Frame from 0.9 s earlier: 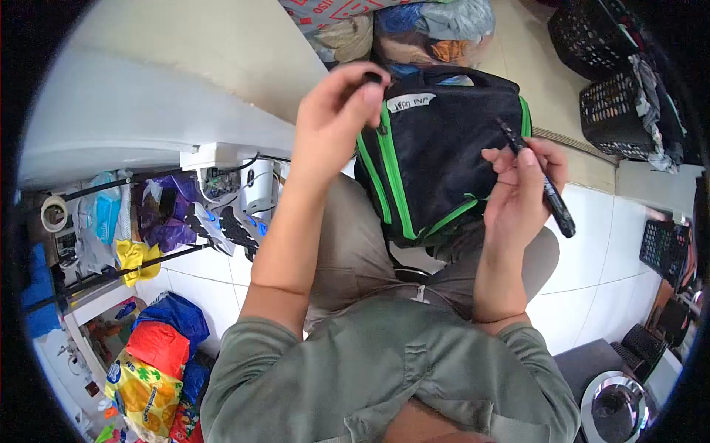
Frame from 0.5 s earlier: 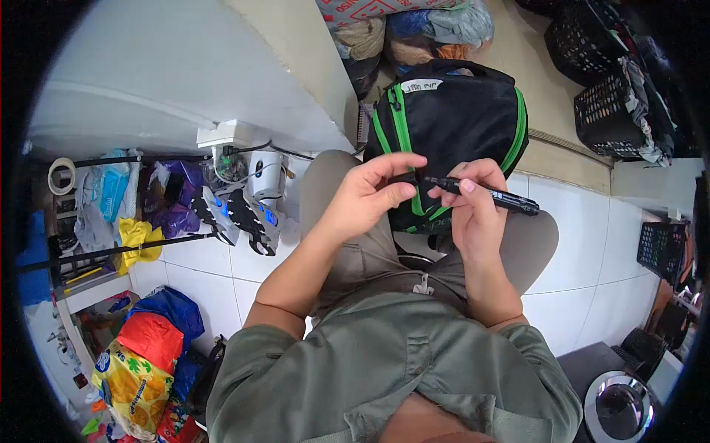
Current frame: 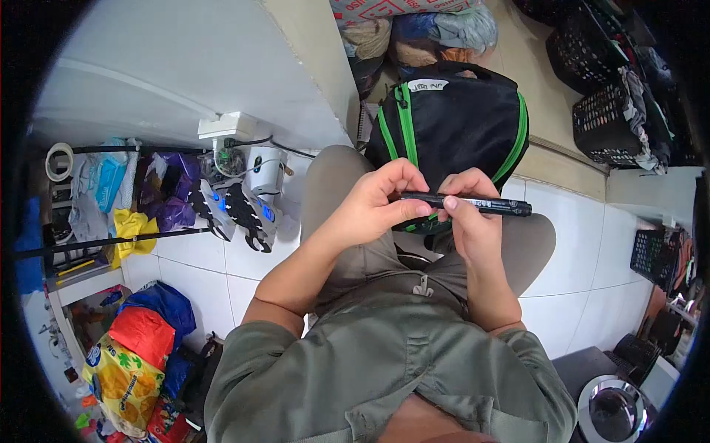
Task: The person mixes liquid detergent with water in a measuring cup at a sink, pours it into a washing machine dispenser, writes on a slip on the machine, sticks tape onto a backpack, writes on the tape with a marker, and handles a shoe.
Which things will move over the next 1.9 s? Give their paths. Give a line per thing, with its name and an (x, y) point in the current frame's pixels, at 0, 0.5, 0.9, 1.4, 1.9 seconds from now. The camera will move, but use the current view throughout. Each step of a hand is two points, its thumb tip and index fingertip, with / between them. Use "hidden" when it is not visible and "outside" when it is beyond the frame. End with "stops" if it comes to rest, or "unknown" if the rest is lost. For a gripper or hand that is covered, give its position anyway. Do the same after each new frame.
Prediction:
black marker: (475, 204) (363, 234) (322, 269) (305, 286) (290, 273)
black marker cap: (417, 197) (313, 233) (292, 275) hidden hidden
left hand: (425, 212)/(421, 193) (335, 243)/(326, 233) (233, 241)/(278, 246) (213, 262)/(255, 258) (270, 289)/(272, 276)
right hand: (445, 200)/(451, 193) (402, 250)/(378, 221) (333, 280)/(326, 268) (313, 293)/(308, 277) (309, 284)/(300, 257)

